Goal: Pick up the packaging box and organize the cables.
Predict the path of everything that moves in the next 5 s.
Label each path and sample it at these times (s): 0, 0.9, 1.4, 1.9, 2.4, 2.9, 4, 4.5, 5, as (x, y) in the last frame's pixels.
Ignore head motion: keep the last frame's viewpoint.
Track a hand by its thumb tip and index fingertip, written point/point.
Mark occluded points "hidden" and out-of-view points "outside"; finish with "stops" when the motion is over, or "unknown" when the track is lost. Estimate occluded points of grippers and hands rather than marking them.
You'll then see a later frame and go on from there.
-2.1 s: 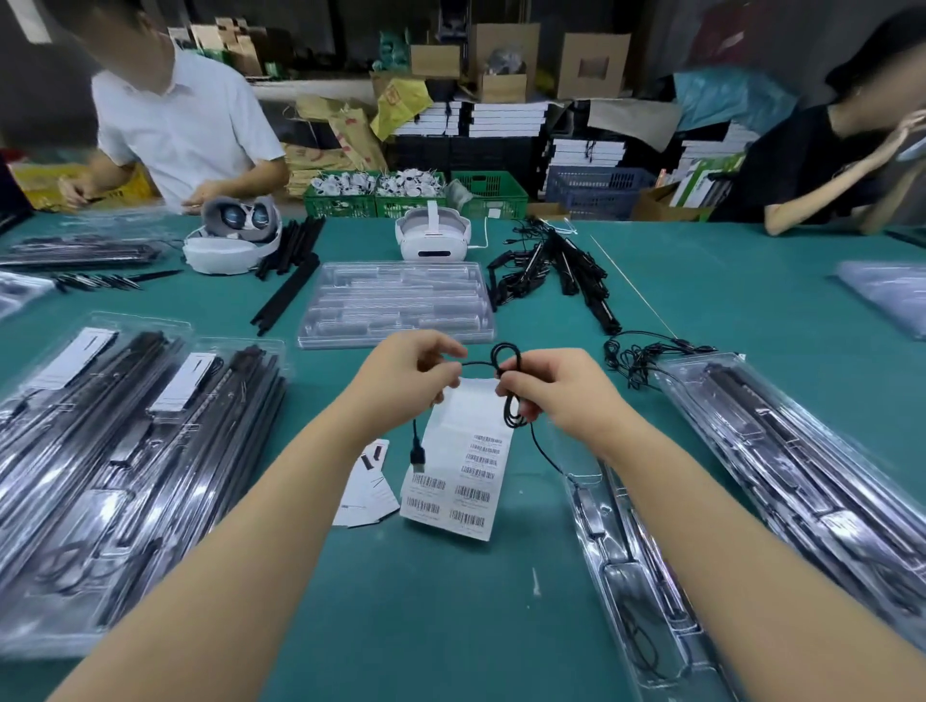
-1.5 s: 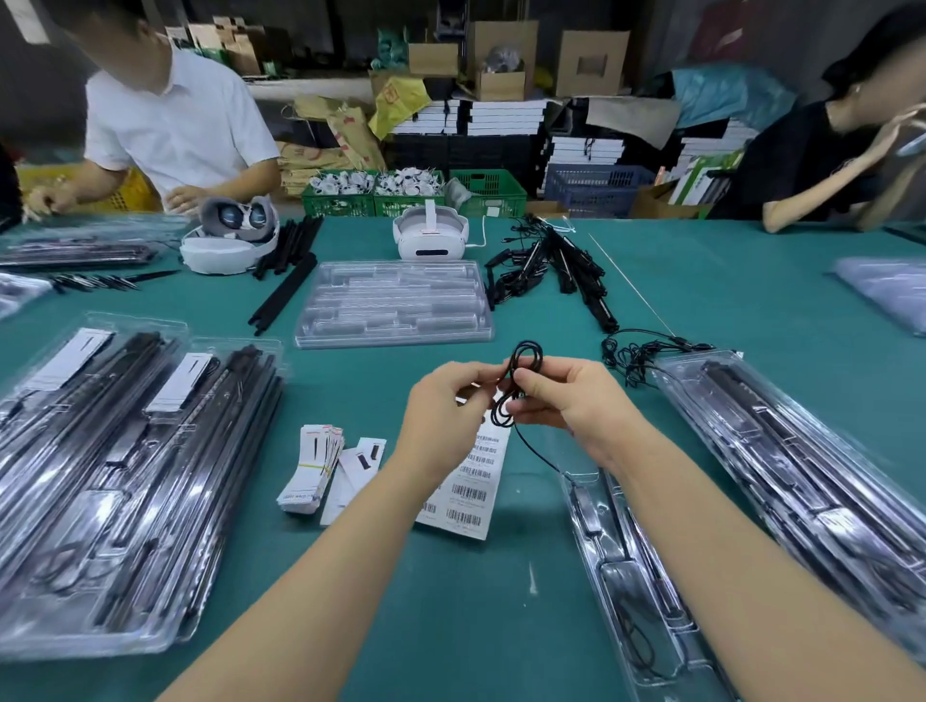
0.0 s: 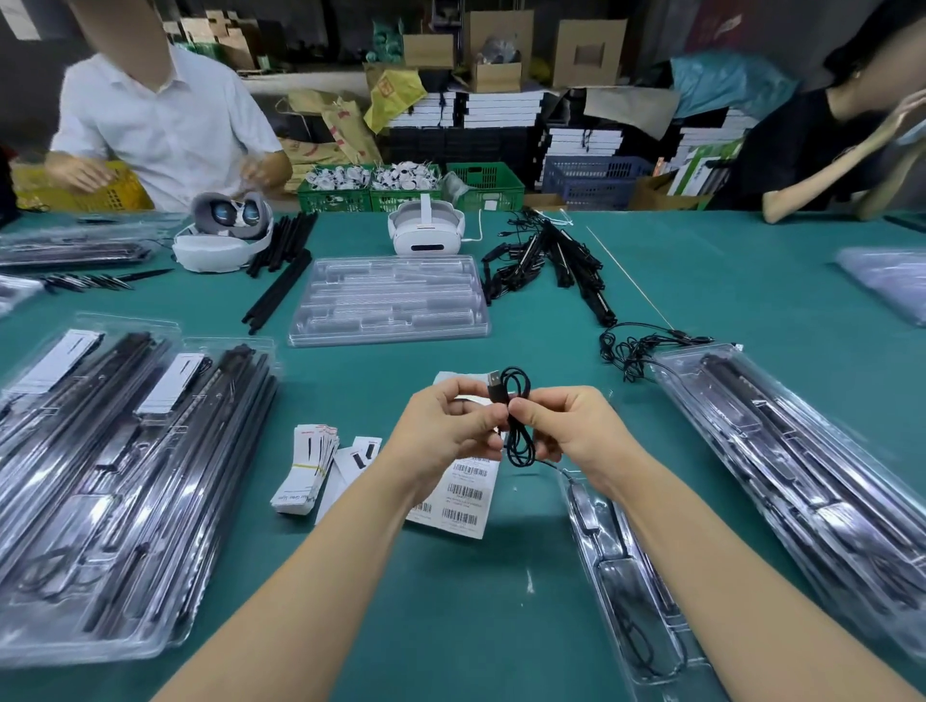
clear blister package with black rods: (634, 567) (634, 567) (634, 567) (634, 567) (634, 567) (634, 567) (634, 567) (622, 519) (631, 517)
black USB cable: (517, 417) (506, 403) (507, 368) (540, 433) (550, 418) (556, 395) (534, 418) (517, 428) (539, 430)
left hand: (508, 415)/(502, 400) (507, 407)/(524, 394) (504, 372)/(510, 380) (497, 418)/(533, 402) (506, 418)/(528, 412) (543, 419)/(558, 375) (545, 415)/(545, 426) (517, 423)/(518, 434) (547, 430)/(535, 435)
right hand: (507, 406)/(499, 409) (515, 397)/(506, 387) (513, 427)/(503, 443) (545, 397)/(527, 418) (549, 428)/(547, 403) (543, 425)/(531, 406) (547, 427)/(527, 416) (551, 472)/(568, 426) (564, 460)/(576, 417)

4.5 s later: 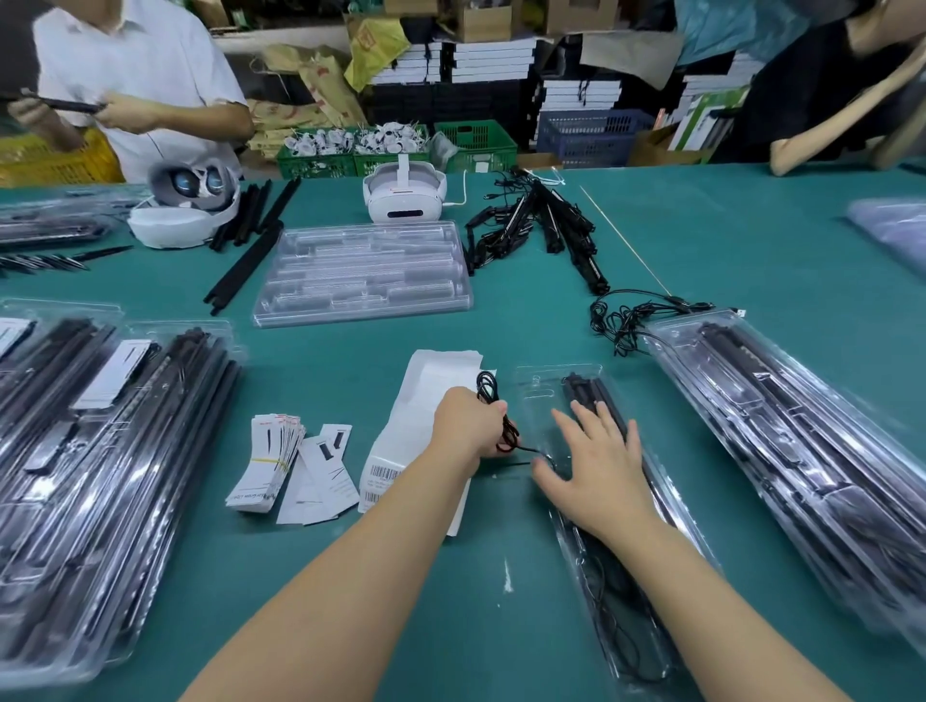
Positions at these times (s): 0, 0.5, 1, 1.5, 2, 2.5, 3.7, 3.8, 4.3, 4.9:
black USB cable: (496, 411) (520, 412) (542, 418) stops
left hand: (497, 405)/(499, 417) (530, 412)/(517, 417) (526, 421)/(529, 432) (529, 430)/(542, 422) (523, 430)/(531, 424) (540, 439)/(526, 393) (541, 431)/(530, 380) (540, 429)/(534, 381) (516, 421)/(536, 408) (366, 402)/(362, 399)
right hand: (534, 458)/(554, 406) (548, 445)/(562, 397) (545, 446)/(556, 400) (544, 450)/(553, 404) stops

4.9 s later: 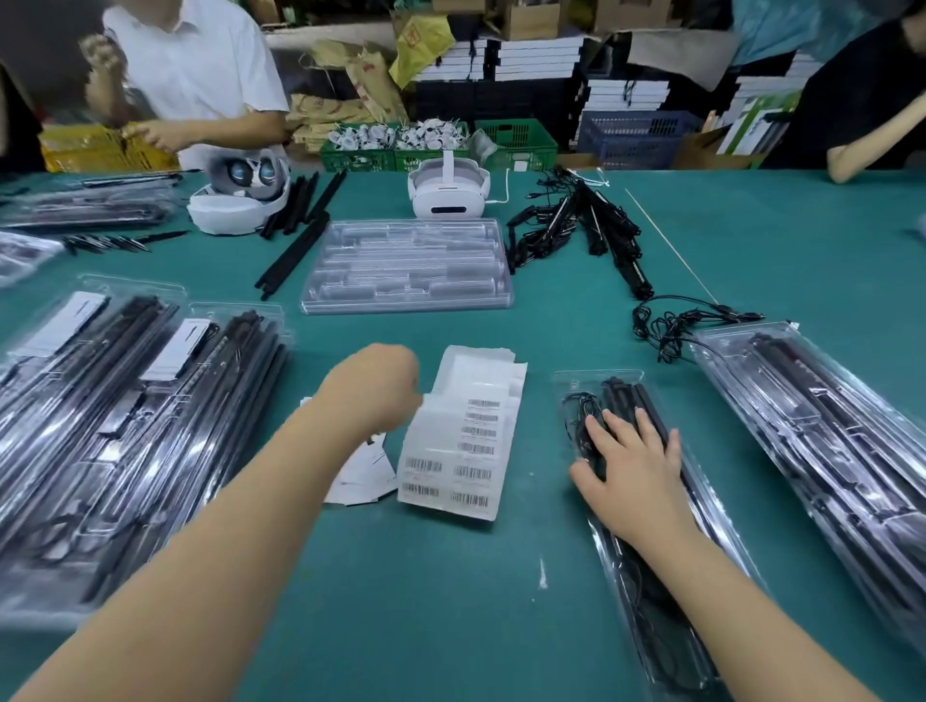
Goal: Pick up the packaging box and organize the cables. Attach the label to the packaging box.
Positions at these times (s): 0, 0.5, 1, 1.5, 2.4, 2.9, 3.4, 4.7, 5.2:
small white instruction card: hidden (365, 438) (401, 354) (542, 436) (568, 429) (572, 426) (566, 421) (593, 421) (591, 424)
left hand: (412, 392)/(407, 389) (372, 464)/(371, 416) (390, 330)/(403, 311) (535, 416)/(535, 390) (559, 400)/(554, 399) (559, 406)/(574, 406) (549, 412)/(557, 401) (585, 413)/(586, 403) (571, 413)/(563, 407)

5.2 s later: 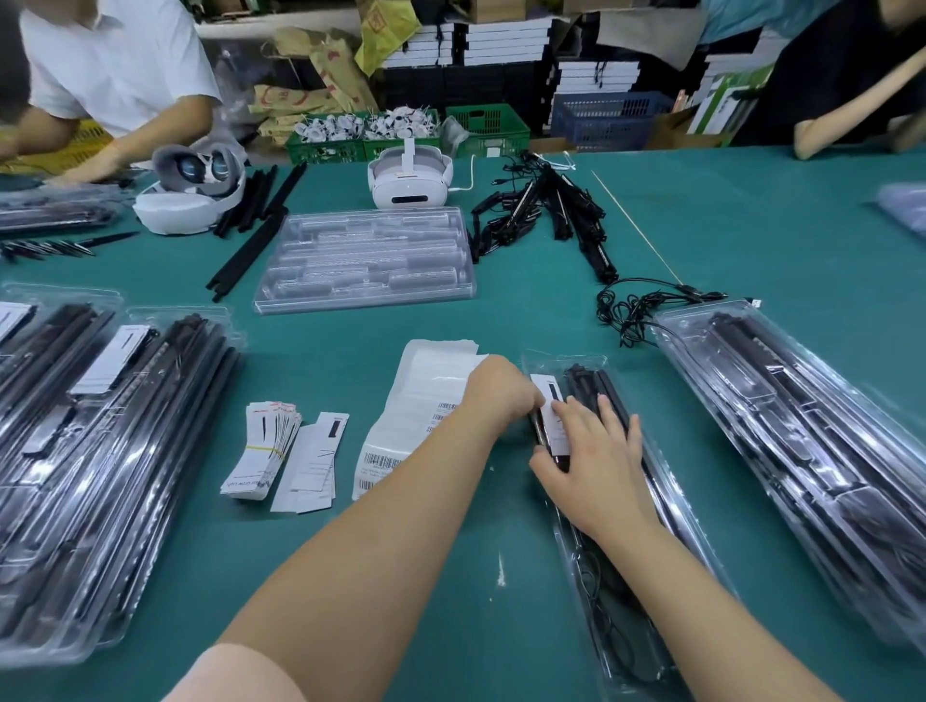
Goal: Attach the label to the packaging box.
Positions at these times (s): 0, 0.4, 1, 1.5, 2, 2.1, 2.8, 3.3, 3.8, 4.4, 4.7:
clear blister package with black rods: (612, 510) (611, 509) (609, 500) (591, 424) (520, 461) (504, 456) (539, 398) (553, 367) (482, 351) (491, 366) (425, 359)
black USB cable: hidden hidden hidden hidden hidden hidden (420, 442) (418, 437) (376, 430) hidden hidden
small white instruction card: (551, 414) (549, 418) (545, 401) (483, 349) (415, 462) (414, 469) (460, 450) (459, 441) (411, 427) (406, 405) (398, 375)
left hand: (532, 403)/(522, 398) (538, 399)/(517, 389) (531, 374)/(525, 381) (466, 319)/(470, 330) (368, 447)/(368, 455) (363, 461)/(360, 468) (389, 461)/(394, 462) (383, 465)/(386, 467) (339, 456)/(343, 460) (316, 381)/(346, 426) (313, 381)/(315, 330)
right hand: (541, 446)/(554, 401) (516, 461)/(547, 407) (527, 448)/(544, 388) (541, 439)/(494, 361) (477, 497)/(421, 479) (489, 495)/(429, 476) (387, 466)/(368, 466) (375, 466)/(372, 453) (376, 494)/(402, 509) (483, 405)/(443, 378) (456, 373)/(434, 347)

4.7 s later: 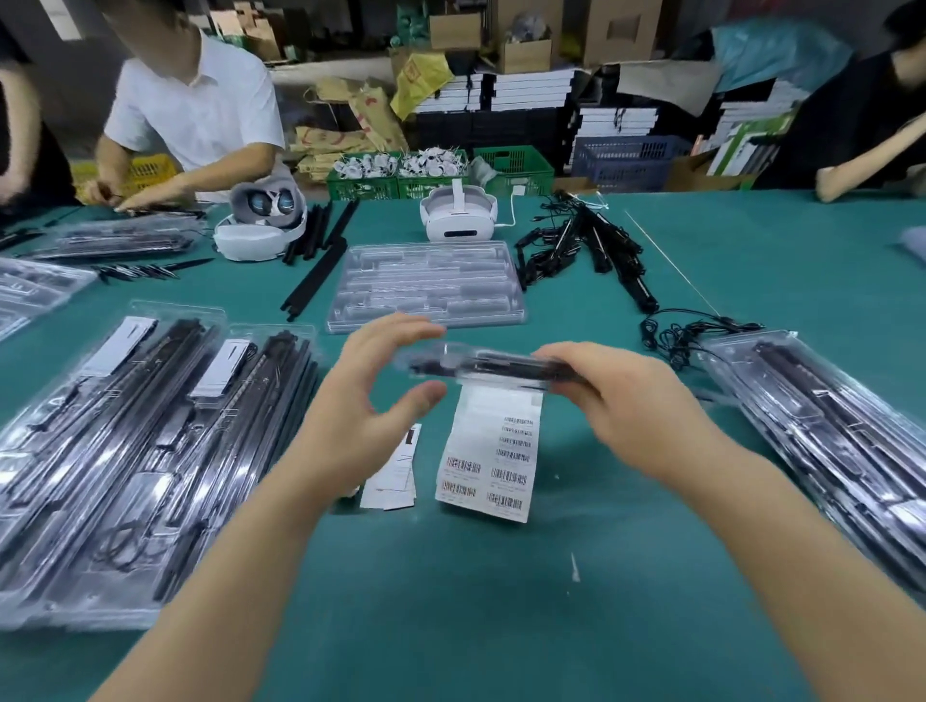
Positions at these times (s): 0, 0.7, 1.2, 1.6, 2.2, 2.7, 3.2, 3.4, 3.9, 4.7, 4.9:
clear blister package with black rods: (528, 369) (528, 359) (628, 425) (622, 459) (612, 458) stops
black USB cable: hidden (468, 303) (611, 324) (616, 370) (610, 376) stops
small white instruction card: (495, 384) (489, 309) (615, 326) (622, 374) (615, 383) stops
sheet of barcode stickers: (492, 446) (492, 446) (492, 446) (492, 446) (498, 442) (485, 428) (479, 426) (478, 426) (481, 427) (491, 430) (498, 432)
single barcode label: hidden hidden hidden hidden hidden (477, 461) (476, 461) (476, 459) (468, 463) (533, 443) (553, 456)
left hand: (439, 384)/(442, 342) (419, 265)/(420, 268) (444, 420)/(439, 411) (459, 455)/(451, 429) (471, 478)/(469, 446) (465, 467)/(464, 453) (463, 466)/(473, 458) (463, 466)/(473, 468) (444, 458)/(473, 463) (523, 451)/(526, 435) (547, 448)/(547, 453)
right hand: (552, 382)/(532, 360) (610, 405)/(625, 398) (653, 409)/(652, 421) (651, 435)/(678, 423) (640, 443)/(651, 427) (477, 477)/(477, 448) (477, 464)/(478, 454) (474, 464)/(465, 456) (470, 468)/(469, 466) (538, 458)/(533, 421) (552, 466)/(551, 420)

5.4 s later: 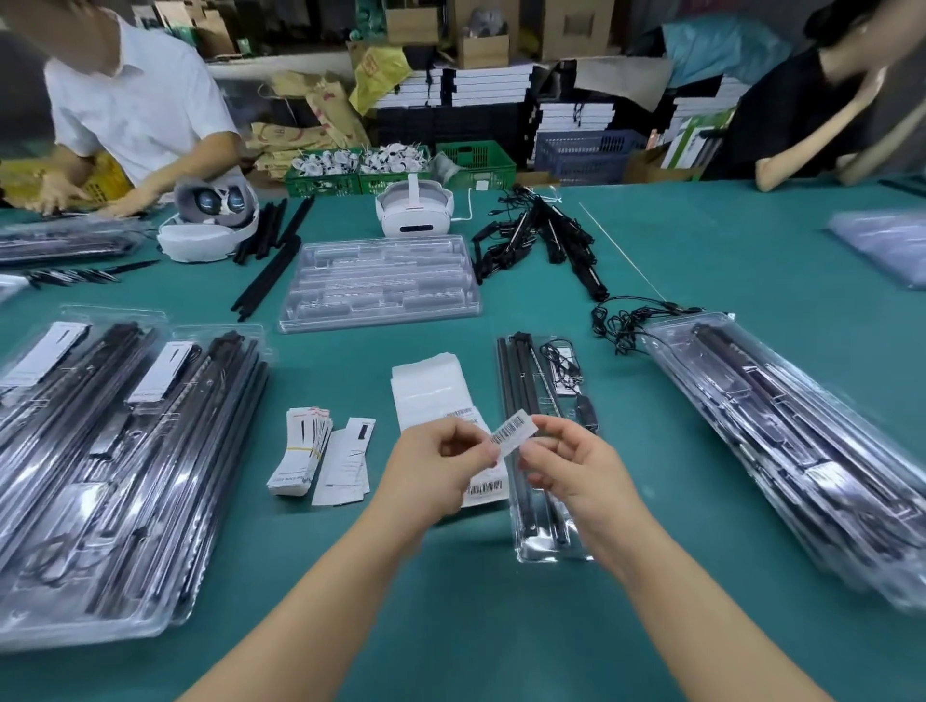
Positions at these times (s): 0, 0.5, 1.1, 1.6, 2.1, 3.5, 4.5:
clear blister package with black rods: (550, 437) (550, 437) (550, 437) (566, 442) (566, 441) (565, 437) (400, 349)
small white instruction card: (566, 371) (566, 371) (566, 371) (566, 371) (566, 371) (568, 371) (422, 254)
single barcode label: (512, 431) (544, 468) (591, 457) (609, 487) (607, 494) (604, 486) (320, 393)
left hand: (493, 447)/(490, 453) (551, 485)/(542, 492) (585, 432)/(582, 439) (617, 476)/(602, 470) (611, 481)/(600, 476) (633, 558)/(638, 465) (287, 420)/(295, 384)
right hand: (518, 449)/(521, 422) (547, 460)/(552, 427) (595, 503)/(611, 437) (597, 527)/(611, 450) (596, 528)/(610, 451) (658, 453)/(643, 451) (522, 394)/(517, 371)

